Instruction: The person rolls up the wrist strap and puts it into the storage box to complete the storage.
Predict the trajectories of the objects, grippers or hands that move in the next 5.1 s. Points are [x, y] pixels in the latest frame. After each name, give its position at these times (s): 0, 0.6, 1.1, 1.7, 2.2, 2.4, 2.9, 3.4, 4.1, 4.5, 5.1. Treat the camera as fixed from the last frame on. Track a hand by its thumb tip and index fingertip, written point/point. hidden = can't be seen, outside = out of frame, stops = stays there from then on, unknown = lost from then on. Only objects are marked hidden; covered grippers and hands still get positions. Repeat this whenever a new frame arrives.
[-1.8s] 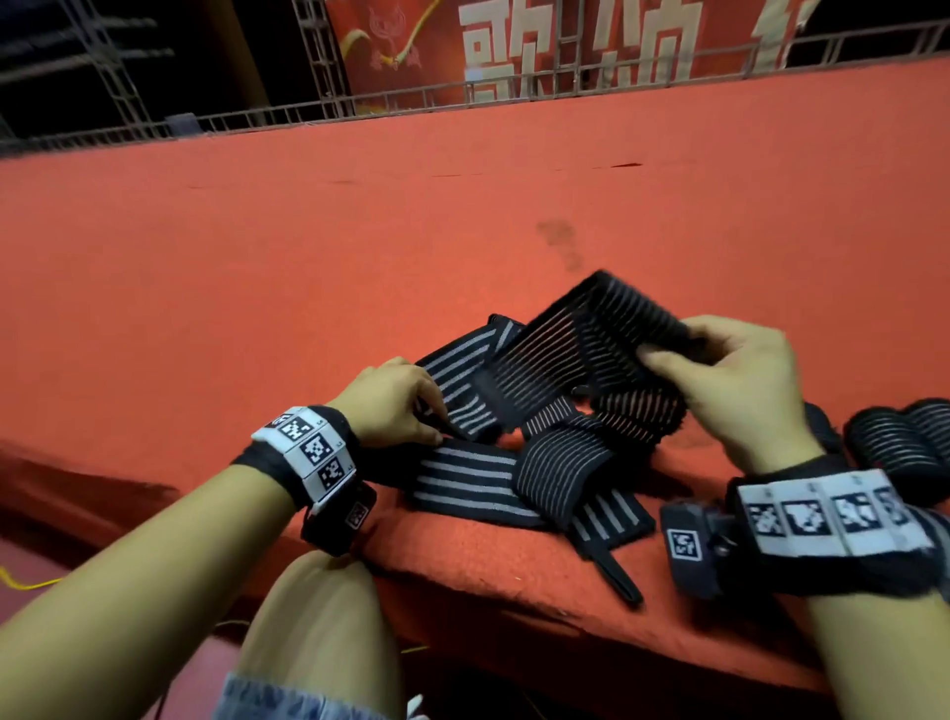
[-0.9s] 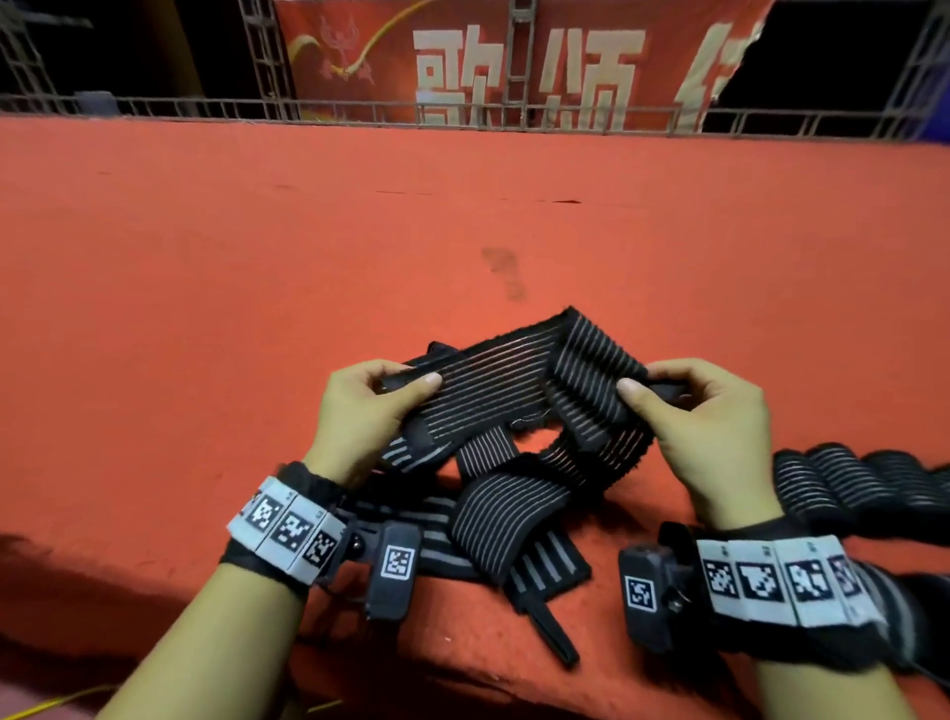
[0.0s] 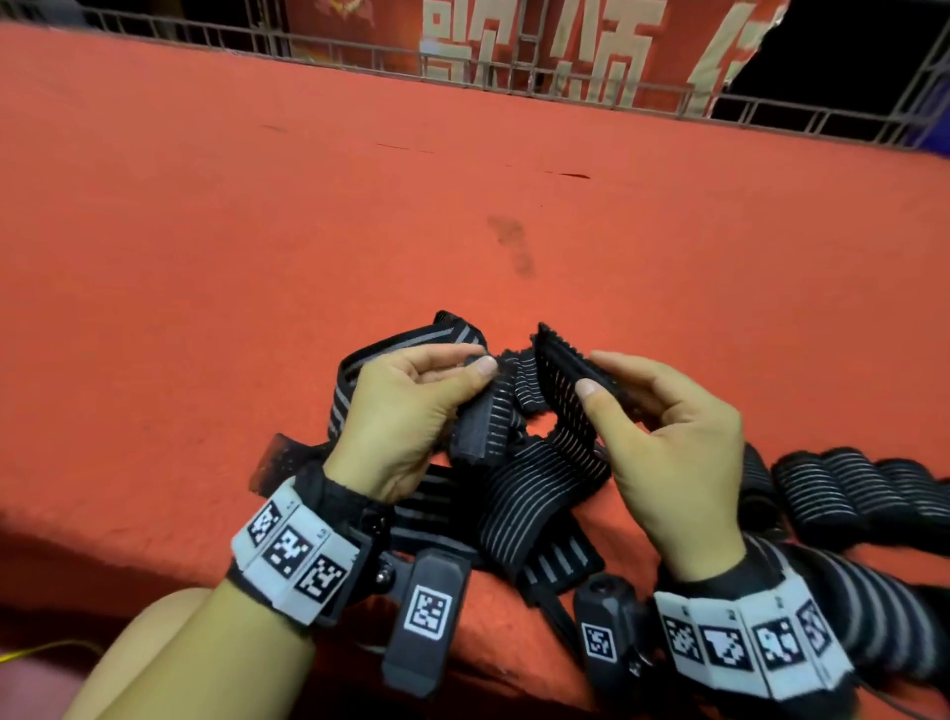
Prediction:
black wrist strap with thin white stripes: [537, 453] [512, 446] [506, 453] [515, 471] [535, 460] [552, 441] [681, 240] [663, 173] [640, 237] [625, 270] [596, 391]
left hand: [491, 369]/[487, 352] [493, 382]/[499, 353] [490, 383]/[492, 352] [524, 416]/[518, 356] [525, 430]/[539, 382] [532, 417]/[541, 397] [649, 240]/[644, 199] [566, 295]/[596, 258] [533, 397]/[533, 386] [586, 351]/[565, 305] [576, 324]/[584, 334]
right hand: [583, 385]/[590, 356] [541, 414]/[530, 403] [526, 421]/[519, 415] [533, 442]/[517, 440] [551, 431]/[560, 423] [579, 395]/[600, 398] [744, 90]/[718, 68] outside outside [805, 88]/[848, 39] [635, 363]/[639, 341]

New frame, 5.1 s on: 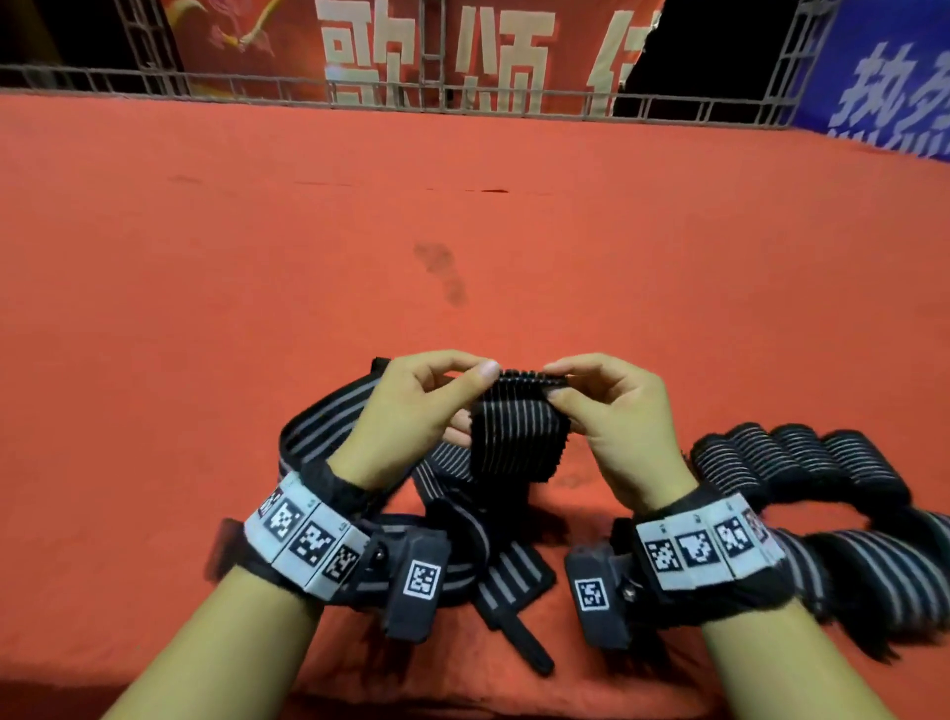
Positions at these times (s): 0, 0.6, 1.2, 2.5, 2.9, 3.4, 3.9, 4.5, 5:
black wrist strap with thin white stripes: [518, 428] [504, 459] [495, 463] [495, 473] [500, 478] [498, 485] [500, 485] [497, 479] [493, 472]
left hand: [491, 372]/[500, 378] [478, 430]/[486, 413] [482, 437]/[484, 421] [493, 422]/[500, 444] [491, 464]/[498, 443] [487, 449]/[485, 449] [483, 456]/[488, 448] [487, 479]/[492, 447] [480, 472]/[483, 435]
right hand: [549, 395]/[546, 379] [517, 421]/[520, 412] [517, 450]/[516, 435] [514, 454]/[516, 432] [531, 473]/[528, 441] [527, 489]/[524, 455] [527, 471]/[525, 443] [523, 471]/[512, 452] [514, 479]/[523, 436]

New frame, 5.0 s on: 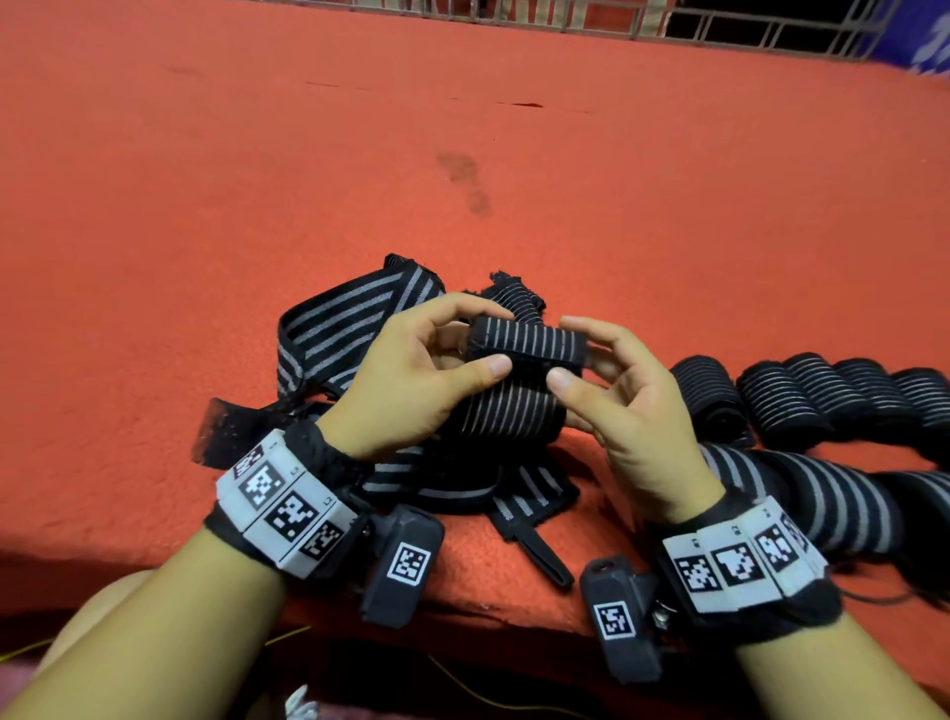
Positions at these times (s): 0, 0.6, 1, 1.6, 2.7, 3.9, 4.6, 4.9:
black wrist strap with thin white stripes: [522, 364] [511, 366] [525, 365] [528, 371] [637, 334] [692, 396] stops
black wrist strap with thin white stripes: [508, 295] [508, 295] [508, 295] [508, 295] [508, 295] [508, 295] [484, 300] [525, 250]
left hand: [507, 363]/[513, 322] [492, 356]/[498, 323] [516, 352]/[511, 324] [511, 375]/[506, 322] [586, 395]/[601, 334] [499, 350]/[526, 330] [464, 398]/[461, 343] [451, 377]/[447, 364]
right hand: [546, 375]/[559, 329] [542, 400]/[547, 341] [555, 375]/[562, 332] [557, 364]/[561, 322] [610, 342]/[632, 315] [625, 343]/[616, 319] [504, 324]/[520, 329] [560, 274]/[569, 281]

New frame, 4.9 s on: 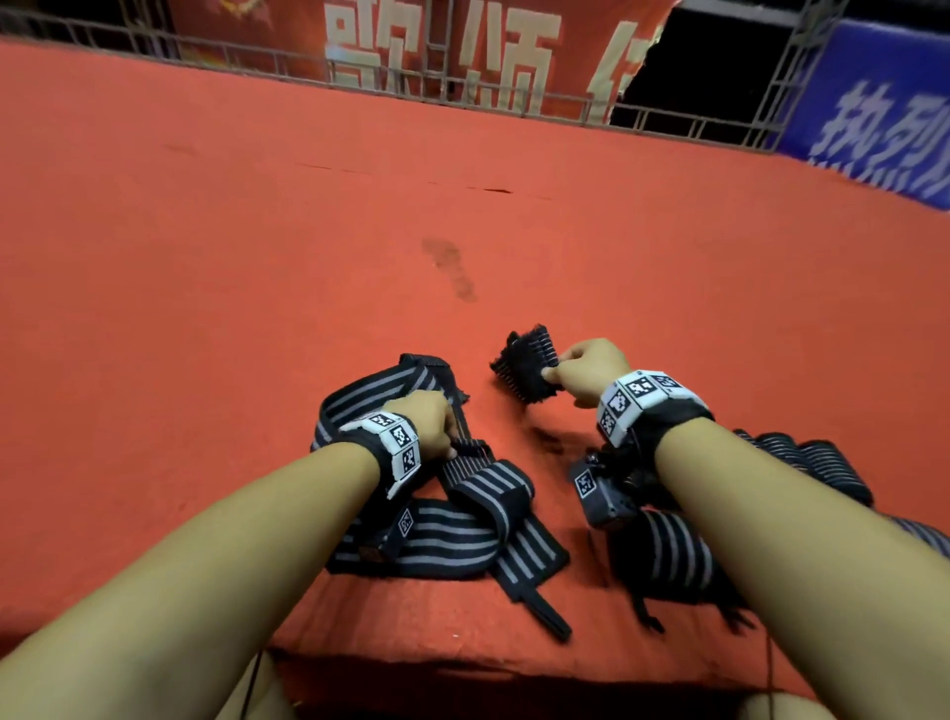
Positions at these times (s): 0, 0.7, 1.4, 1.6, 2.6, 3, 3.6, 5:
black wrist strap with thin white stripes: [524, 367] [541, 334] [530, 371] [528, 407] [581, 417] [594, 425] [533, 361] [564, 429]
left hand: [455, 456]/[450, 443] [428, 294]/[452, 255] [471, 352]/[475, 353] [461, 374]/[464, 367] [507, 336]/[512, 396] [574, 370]/[559, 405] [494, 286]/[502, 300] [498, 389]/[504, 344]
right hand: [545, 372]/[552, 378] [573, 319]/[586, 287] [573, 371]/[592, 342] [588, 383]/[598, 354] [636, 342]/[642, 315] [628, 354]/[629, 338] [560, 429]/[560, 411] [603, 362]/[605, 363]

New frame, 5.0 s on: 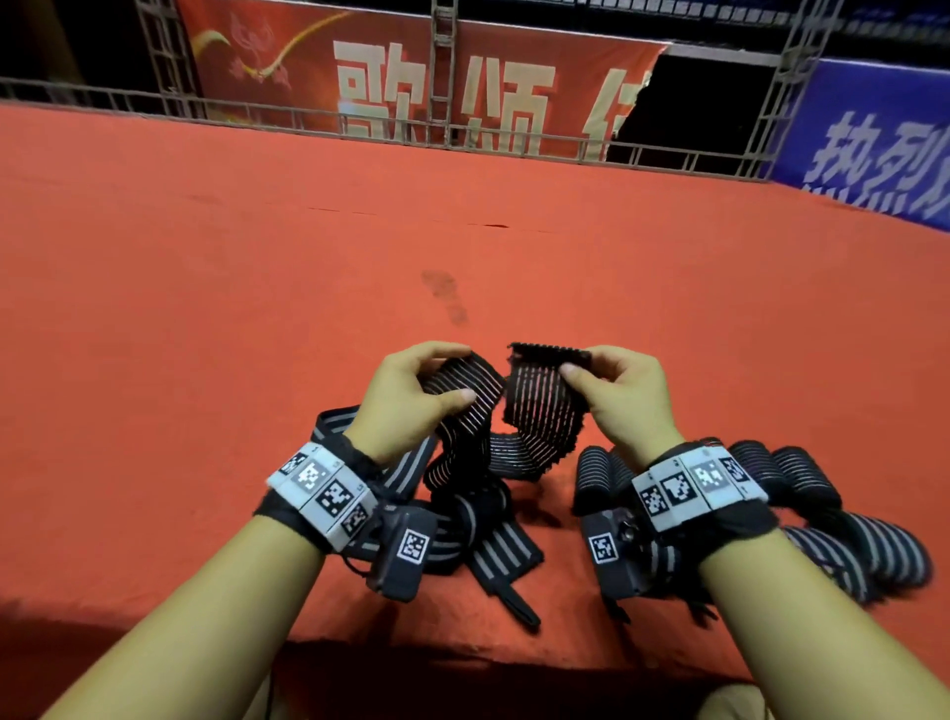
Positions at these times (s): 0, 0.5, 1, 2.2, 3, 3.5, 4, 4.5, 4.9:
black wrist strap with thin white stripes: [515, 423] [476, 421] [522, 416] [528, 390] [494, 451] [512, 444] [526, 431] [490, 442] [498, 449]
left hand: [469, 396]/[473, 357] [453, 399]/[456, 385] [509, 482]/[500, 414] [442, 369]/[442, 383] [517, 397]/[502, 417] [500, 416]/[483, 398] [518, 453]/[519, 445] [408, 388]/[412, 398] [466, 426]/[478, 427]
right hand: [563, 372]/[562, 371] [503, 417]/[510, 392] [548, 401]/[563, 393] [623, 390]/[640, 383] [513, 441]/[527, 405] [539, 434]/[554, 407] [542, 435]/[558, 406] [573, 411]/[573, 406] [522, 431]/[523, 419]

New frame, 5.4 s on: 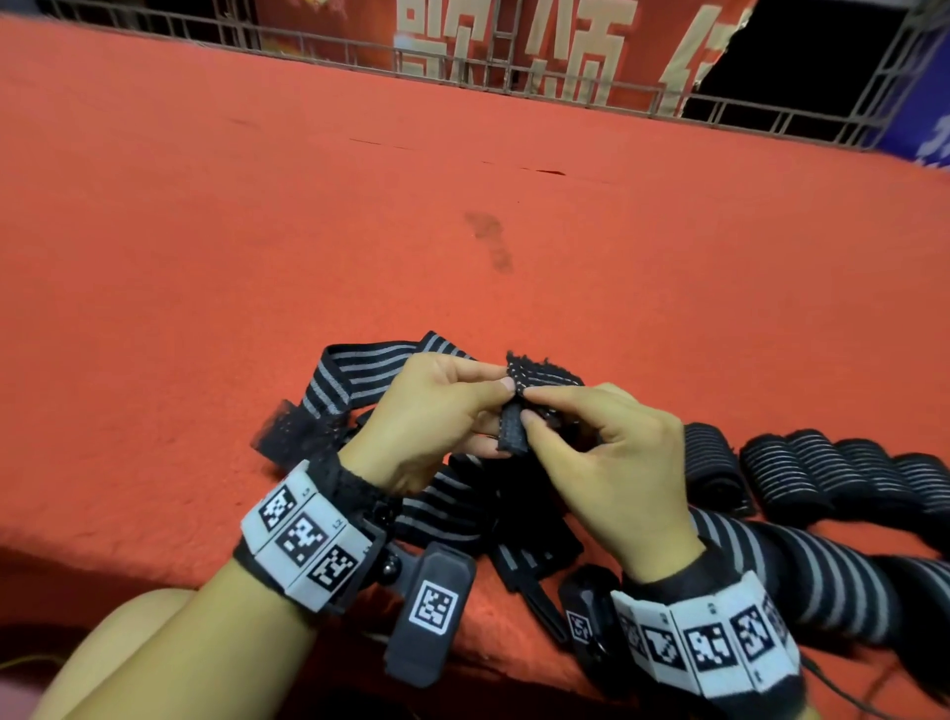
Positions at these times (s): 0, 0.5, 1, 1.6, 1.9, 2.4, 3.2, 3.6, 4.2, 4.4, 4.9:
black wrist strap with thin white stripes: [530, 408] [531, 408] [542, 435] [550, 380] [623, 267] [662, 155] [676, 104] [659, 131] [625, 222] [573, 296] [541, 392]
left hand: [511, 387]/[523, 392] [513, 383]/[522, 368] [521, 422]/[561, 393] [541, 334]/[552, 320] [604, 222]/[608, 177] [530, 284]/[559, 178] [565, 287]/[568, 279] [551, 354]/[557, 335] [564, 275]/[539, 231] [543, 198]/[553, 166] [521, 326]/[527, 329]
right hand: [534, 414]/[527, 388] [532, 424]/[517, 389] [547, 397]/[547, 364] [590, 341]/[590, 324] [693, 144]/[694, 140] outside outside outside [712, 12]/outside [619, 200]/[620, 163] [567, 357]/[556, 334]

